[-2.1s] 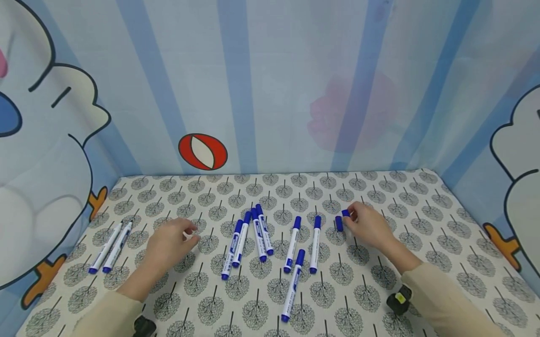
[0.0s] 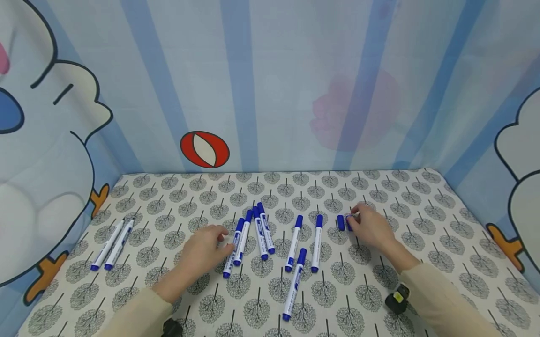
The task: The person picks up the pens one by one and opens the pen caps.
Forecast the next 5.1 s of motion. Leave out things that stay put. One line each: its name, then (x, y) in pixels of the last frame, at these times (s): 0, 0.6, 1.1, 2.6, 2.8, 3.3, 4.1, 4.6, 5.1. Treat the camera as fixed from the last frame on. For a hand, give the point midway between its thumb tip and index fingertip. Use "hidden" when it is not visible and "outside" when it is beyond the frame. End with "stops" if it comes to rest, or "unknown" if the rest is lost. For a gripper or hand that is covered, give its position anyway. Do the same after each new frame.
white marker with blue end: (233, 248) (233, 248) (232, 249) (224, 244) (223, 239) (222, 229) (240, 224) (255, 224) (271, 224)
blue marker cap: (240, 225) (240, 225) (240, 226) (236, 225) (237, 224) (238, 217) (260, 214) (275, 217) (290, 219)
left hand: (234, 235) (236, 237) (237, 238) (230, 237) (228, 234) (224, 226) (240, 221) (254, 222) (266, 221)
right hand: (343, 211) (340, 209) (337, 210) (331, 210) (331, 209) (327, 207) (315, 212) (304, 214) (297, 217)

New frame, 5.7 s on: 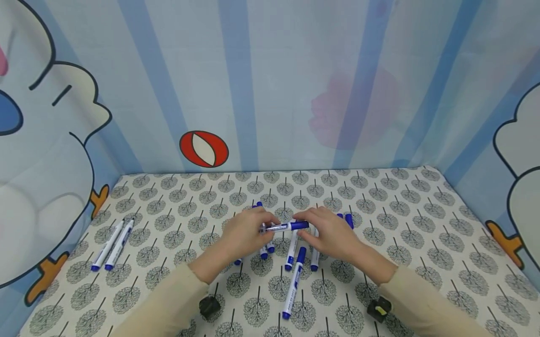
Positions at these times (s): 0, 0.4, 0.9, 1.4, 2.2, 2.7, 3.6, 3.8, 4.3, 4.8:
white marker with blue end: (278, 227) (279, 230) (278, 232) (277, 230) (257, 231) (245, 228) (217, 226) (209, 227) (190, 228) (174, 228)
blue marker cap: (300, 226) (303, 227) (302, 229) (303, 228) (318, 224) (319, 221) (330, 216) (334, 215) (341, 212) (346, 210)
left hand: (276, 224) (277, 226) (271, 230) (272, 228) (254, 228) (243, 226) (217, 227) (211, 227) (195, 227) (179, 229)
right hand: (293, 221) (294, 224) (293, 225) (293, 226) (309, 221) (311, 218) (323, 213) (326, 212) (333, 210) (339, 211)

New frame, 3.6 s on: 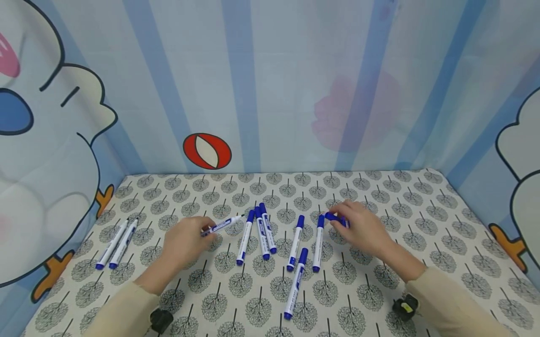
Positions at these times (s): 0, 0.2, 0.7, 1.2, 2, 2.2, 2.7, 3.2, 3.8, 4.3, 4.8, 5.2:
white marker with blue end: (219, 227) (212, 227) (193, 228) (177, 228) (154, 232) (150, 234) (142, 237) (138, 238) (136, 239) stops
blue marker cap: (332, 217) (336, 216) (343, 214) (348, 212) (353, 214) (354, 214) (353, 214) (354, 215) (353, 216) (355, 215) stops
left hand: (220, 228) (214, 227) (198, 227) (182, 229) (160, 236) (157, 236) (147, 242) (143, 244) (142, 244) (144, 242) (152, 234) (162, 231)
right hand: (325, 215) (328, 214) (335, 212) (341, 212) (345, 213) (345, 212) (346, 213) (346, 214) (346, 215) (347, 213) (351, 214) (352, 213)

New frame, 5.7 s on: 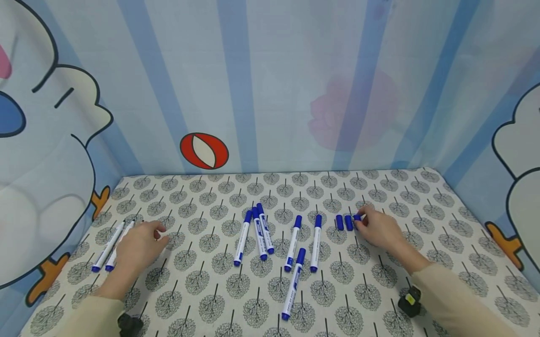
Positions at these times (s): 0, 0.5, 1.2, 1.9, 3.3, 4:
left hand: (175, 229) (193, 231) (210, 232) (226, 231) (248, 227) (248, 232)
right hand: (350, 214) (350, 213) (350, 213) (350, 211) (326, 210) (318, 214)

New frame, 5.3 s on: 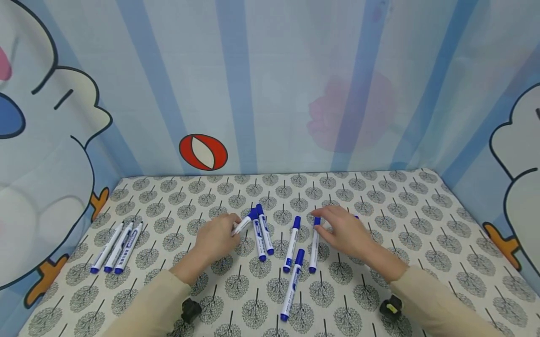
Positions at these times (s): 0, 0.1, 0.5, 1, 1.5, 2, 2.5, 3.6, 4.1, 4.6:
white marker with blue end: (237, 230) (238, 229) (249, 226) (260, 227) (273, 229) (277, 230) (277, 231) (254, 228) (243, 230) (230, 229)
blue marker cap: (254, 214) (255, 213) (268, 215) (281, 220) (296, 226) (301, 229) (302, 229) (318, 222) (320, 222) (325, 219)
left hand: (240, 225) (242, 224) (249, 223) (258, 224) (269, 226) (272, 226) (273, 228) (252, 226) (243, 228) (230, 228)
right hand: (308, 217) (308, 217) (303, 217) (298, 218) (293, 220) (293, 226) (293, 226) (308, 220) (312, 219) (318, 216)

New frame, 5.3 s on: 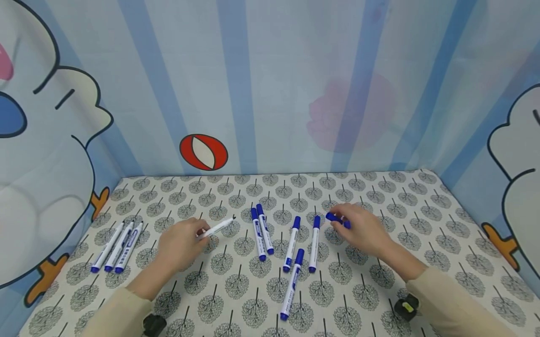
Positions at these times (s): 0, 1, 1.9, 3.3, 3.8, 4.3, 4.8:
white marker with blue end: (212, 230) (174, 229) (149, 238) (142, 242) (147, 233) (147, 233) hidden
blue marker cap: (333, 217) (344, 214) (343, 214) (341, 216) (344, 213) (351, 209) (360, 211)
left hand: (214, 231) (181, 229) (156, 238) (150, 246) (152, 235) (168, 228) (185, 226)
right hand: (325, 215) (337, 212) (335, 212) (334, 214) (336, 212) (343, 209) (351, 208)

